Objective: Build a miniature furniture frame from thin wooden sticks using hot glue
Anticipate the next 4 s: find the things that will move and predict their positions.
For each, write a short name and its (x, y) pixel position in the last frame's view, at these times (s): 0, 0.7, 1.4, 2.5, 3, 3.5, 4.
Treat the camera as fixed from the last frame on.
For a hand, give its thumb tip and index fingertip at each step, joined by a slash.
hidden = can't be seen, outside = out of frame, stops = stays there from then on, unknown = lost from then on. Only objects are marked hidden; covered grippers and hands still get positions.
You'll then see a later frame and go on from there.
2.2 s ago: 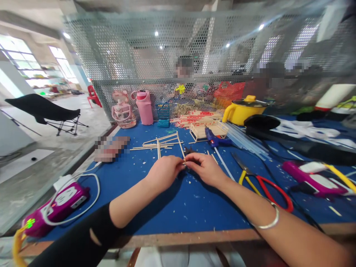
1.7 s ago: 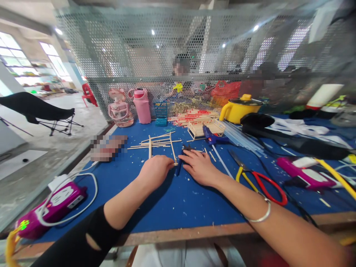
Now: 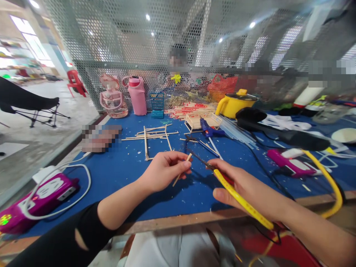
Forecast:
scissors with red and yellow handles: (224, 179) (221, 183) (216, 177) (215, 182) (250, 169) (246, 169) (250, 164)
thin wooden stick: (182, 170) (183, 173) (188, 169) (189, 168) (185, 175) (186, 163) (176, 155)
left hand: (196, 165)/(192, 164) (195, 170)/(195, 171) (194, 171)/(199, 168) (192, 173)/(195, 173) (196, 167)/(196, 158) (188, 163)/(189, 164) (182, 156)/(180, 150)
right hand: (211, 191)/(206, 168) (209, 201)/(201, 167) (199, 187)/(210, 175) (199, 184)/(214, 185) (234, 165)/(247, 184) (240, 166)/(261, 181) (188, 159)/(181, 162)

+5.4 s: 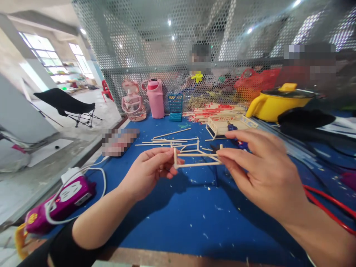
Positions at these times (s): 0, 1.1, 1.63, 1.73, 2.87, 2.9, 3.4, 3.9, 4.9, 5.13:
scissors with red and yellow handles: (317, 199) (317, 199) (317, 199) (317, 199) (317, 199) (317, 199) (317, 199) (335, 208) (267, 212) (268, 215)
thin wooden stick: (197, 155) (193, 155) (197, 154) (198, 154) (198, 156) (200, 159) (259, 198) (219, 177) (228, 186) (229, 189)
wooden stick frame: (192, 154) (189, 151) (188, 143) (189, 141) (176, 146) stops
left hand: (175, 151)/(180, 154) (179, 154)/(175, 158) (183, 160)/(179, 160) (182, 161)/(179, 161) (170, 165)/(171, 153) (168, 166)/(170, 151) (262, 197)/(257, 213) (232, 176)/(235, 181) (238, 190)/(240, 194) (238, 191)/(244, 200)
right hand: (224, 157)/(218, 155) (217, 157)/(218, 144) (218, 150)/(221, 151) (218, 149)/(220, 150) (217, 150)/(216, 155) (219, 151)/(218, 156) (279, 205)/(265, 193) (328, 201)/(325, 189) (237, 225)/(244, 185) (236, 226)/(243, 184)

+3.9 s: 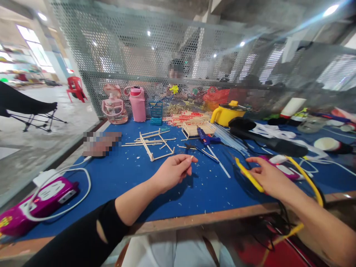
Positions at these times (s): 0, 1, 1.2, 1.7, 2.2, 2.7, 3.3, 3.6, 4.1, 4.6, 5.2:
scissors with red and yellow handles: (246, 171) (213, 176) (213, 176) (214, 176) (218, 160) (225, 169) (212, 174) (213, 174) (212, 178) (209, 178) (200, 173)
thin wooden stick: (189, 160) (193, 163) (193, 164) (195, 167) (190, 155) (188, 155) (191, 160) (193, 161) (192, 162) (190, 160) (184, 153)
left hand: (195, 157)/(198, 162) (197, 164)/(199, 167) (197, 165)/(201, 170) (199, 168)/(204, 173) (192, 155)/(195, 158) (190, 154)/(194, 160) (193, 161)/(197, 167) (194, 163)/(198, 170) (191, 164)/(198, 168) (189, 162)/(195, 167) (182, 156)/(187, 159)
right hand: (244, 168)/(244, 162) (198, 188)/(203, 165) (198, 188)/(202, 163) (203, 179)/(204, 164) (208, 170)/(214, 155) (214, 177)/(213, 172) (200, 185)/(206, 170) (200, 187)/(208, 173) (196, 185)/(209, 179) (196, 181)/(205, 178) (187, 175)/(197, 181)

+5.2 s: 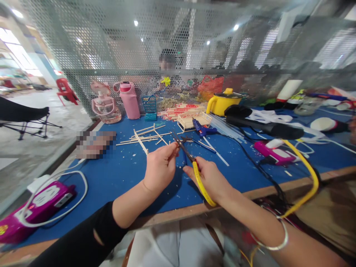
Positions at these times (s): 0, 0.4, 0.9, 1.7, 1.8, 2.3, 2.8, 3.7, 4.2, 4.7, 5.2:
scissors with red and yellow handles: (196, 165) (195, 167) (200, 160) (238, 157) stops
thin wooden stick: (178, 146) (180, 153) (183, 151) (186, 157) (184, 154) (180, 139) (168, 136) (168, 141) stops
wooden stick frame: (151, 139) (151, 139) (151, 139) (151, 139) (151, 139) (153, 139) (166, 134) stops
left hand: (177, 149)/(182, 152) (178, 154)/(185, 156) (184, 152)/(188, 152) (187, 159)/(186, 155) (185, 156)/(182, 153) (150, 155)/(146, 145) (154, 137)/(154, 142) (159, 141)/(158, 144) (157, 140)/(155, 144) (158, 141)/(156, 145) (159, 144)/(158, 145)
right hand: (184, 168)/(194, 173) (183, 169)/(191, 166) (188, 161)/(196, 167) (218, 152)/(217, 144) (199, 154)/(189, 147) (185, 131)/(183, 131) (185, 134)/(180, 135) (182, 138)/(181, 140) (179, 141)/(179, 126) (179, 138)/(180, 136) (180, 137)/(182, 138)

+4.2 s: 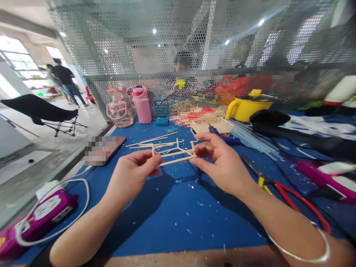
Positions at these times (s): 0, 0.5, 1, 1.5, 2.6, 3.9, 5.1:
scissors with red and yellow handles: (273, 188) (273, 188) (273, 188) (273, 188) (273, 188) (243, 181) (198, 167)
thin wooden stick: (177, 154) (178, 155) (178, 155) (178, 154) (205, 177) (180, 149) (171, 145)
wooden stick frame: (172, 151) (174, 154) (175, 151) (175, 150) (158, 149) (149, 145) (149, 145)
left hand: (165, 155)/(163, 159) (166, 157)/(164, 160) (167, 160)/(165, 160) (167, 157)/(165, 157) (146, 162)/(147, 143) (183, 150)/(185, 152) (172, 144)/(178, 153)
right hand: (192, 158)/(193, 138) (193, 154)/(194, 151) (193, 154)/(196, 154) (193, 155)/(193, 147) (227, 172)/(231, 180) (226, 189)/(219, 163) (182, 173)/(187, 157)

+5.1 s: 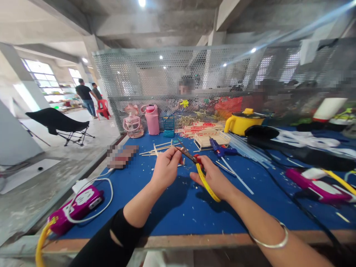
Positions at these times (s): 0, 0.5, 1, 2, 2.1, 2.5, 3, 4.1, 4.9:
thin wooden stick: (181, 151) (185, 154) (187, 156) (186, 159) (186, 159) (188, 159) (186, 155) (184, 159) (184, 161)
left hand: (182, 150)/(185, 157) (187, 155)/(191, 161) (189, 158)/(194, 164) (186, 159)/(191, 162) (187, 161)/(194, 163) (186, 161)/(190, 164) (186, 156)/(191, 158) (187, 158)/(189, 157) (186, 160)/(190, 157)
right hand: (189, 173)/(192, 161) (189, 175)/(194, 161) (191, 177)/(195, 165) (188, 176)/(195, 170) (187, 176)/(195, 170) (194, 178)/(198, 177) (191, 172)/(194, 165) (187, 176)/(195, 164) (189, 176)/(197, 167)

